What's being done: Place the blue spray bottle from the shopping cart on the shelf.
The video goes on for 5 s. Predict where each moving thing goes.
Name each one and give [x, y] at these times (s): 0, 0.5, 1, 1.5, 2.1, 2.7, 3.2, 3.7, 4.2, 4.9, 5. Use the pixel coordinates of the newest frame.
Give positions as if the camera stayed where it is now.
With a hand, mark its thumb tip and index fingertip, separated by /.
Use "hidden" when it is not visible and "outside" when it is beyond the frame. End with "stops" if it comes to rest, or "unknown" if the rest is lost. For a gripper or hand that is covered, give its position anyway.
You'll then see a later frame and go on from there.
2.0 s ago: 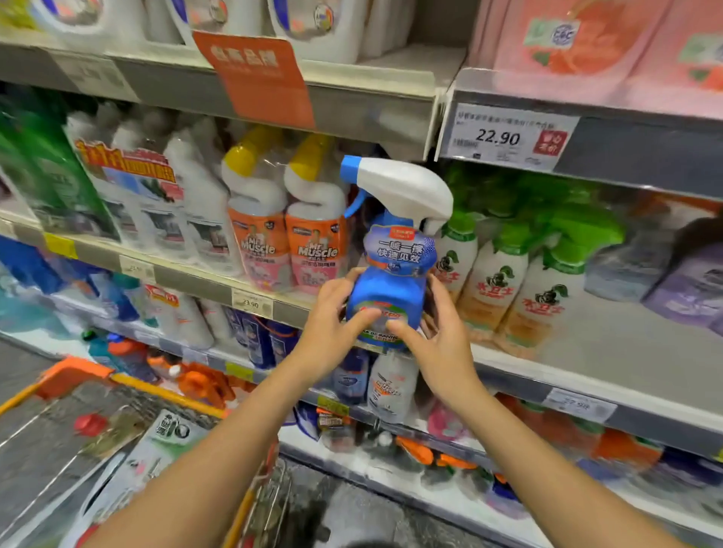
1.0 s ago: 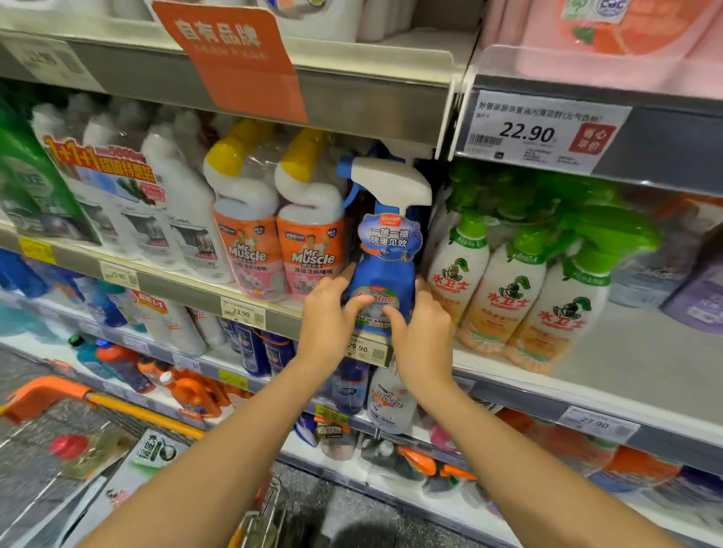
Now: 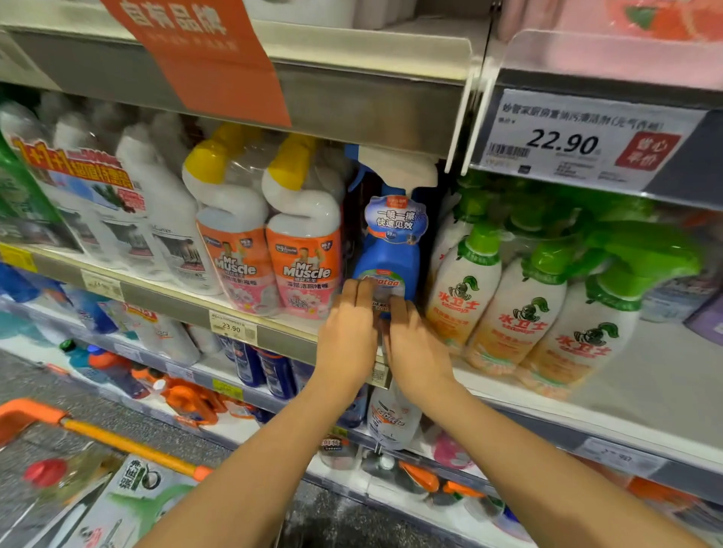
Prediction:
blue spray bottle: hidden hidden outside outside outside outside hidden outside [329, 404] [380, 268] [383, 257]
left hand: [369, 319]/[369, 285] [359, 342]/[357, 309] outside outside outside unknown
right hand: [390, 334]/[393, 302] [378, 341]/[378, 318] outside outside outside outside unknown

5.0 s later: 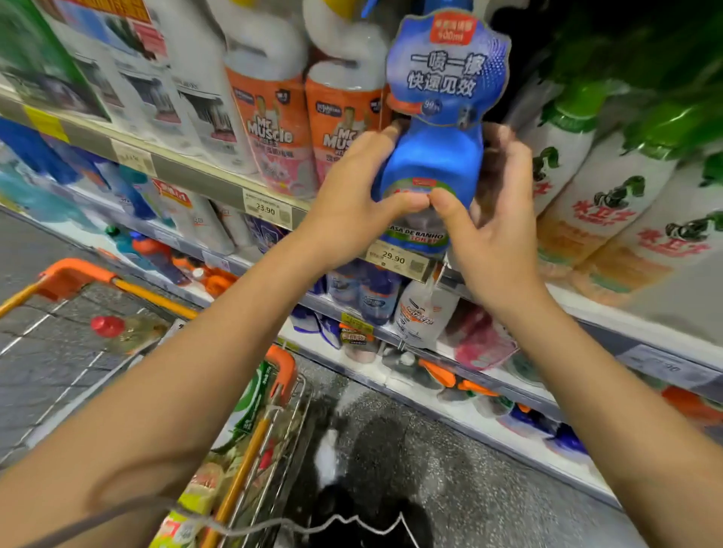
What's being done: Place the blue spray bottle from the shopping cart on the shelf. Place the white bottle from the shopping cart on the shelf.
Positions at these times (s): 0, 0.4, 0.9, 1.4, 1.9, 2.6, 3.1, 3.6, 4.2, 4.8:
blue spray bottle: [438, 133] [432, 146] [437, 133] [433, 154] stops
left hand: [427, 194]/[402, 144] [419, 194]/[399, 157] [390, 181]/[398, 125] [362, 244]/[348, 219] [128, 473]/[106, 472] outside outside outside outside unknown
right hand: [435, 184]/[480, 140] [431, 192]/[459, 175] [441, 188]/[478, 129] [422, 240]/[443, 205] [129, 444]/[127, 451] outside outside outside outside unknown

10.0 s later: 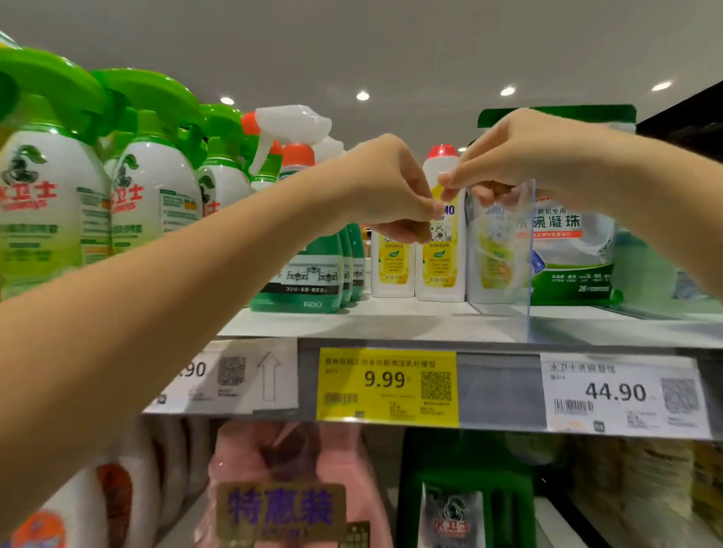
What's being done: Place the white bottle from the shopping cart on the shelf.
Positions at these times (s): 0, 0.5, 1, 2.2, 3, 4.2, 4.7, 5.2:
left hand: [444, 205]/[435, 215] [388, 359]/[387, 368] unknown

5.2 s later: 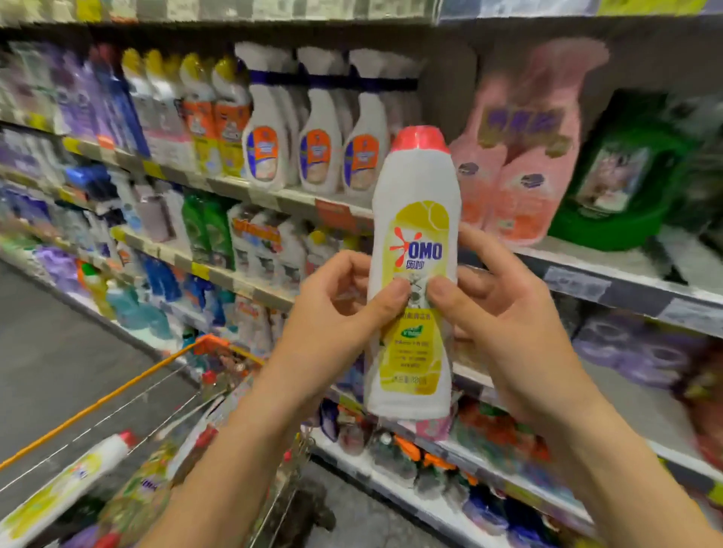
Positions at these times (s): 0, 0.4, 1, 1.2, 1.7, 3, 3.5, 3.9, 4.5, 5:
white OMO bottle with red cap: [413, 277] outside outside outside outside outside outside outside outside outside
left hand: [411, 286]/[397, 280] [694, 182]/[649, 180] outside outside outside outside outside outside outside outside
right hand: [435, 285]/[436, 224] [722, 184]/[721, 108] outside outside outside outside outside outside outside outside

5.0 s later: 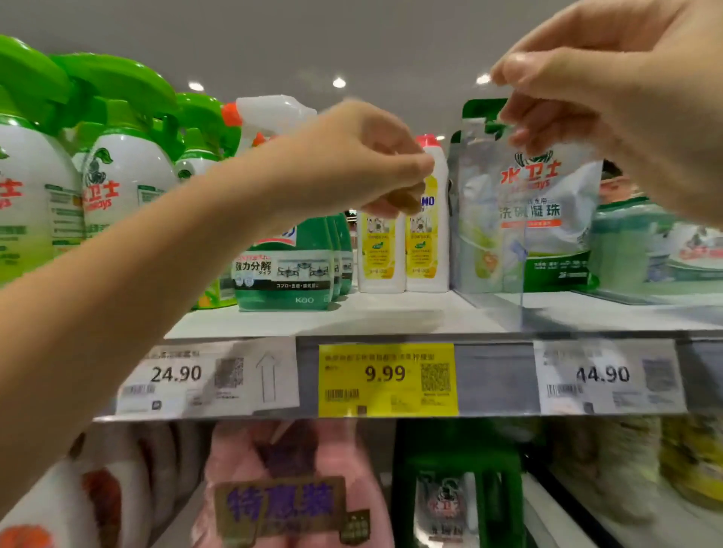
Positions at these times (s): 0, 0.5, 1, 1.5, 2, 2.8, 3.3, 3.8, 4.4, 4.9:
left hand: [437, 166]/[438, 180] outside unknown
right hand: [495, 71]/[490, 80] outside unknown

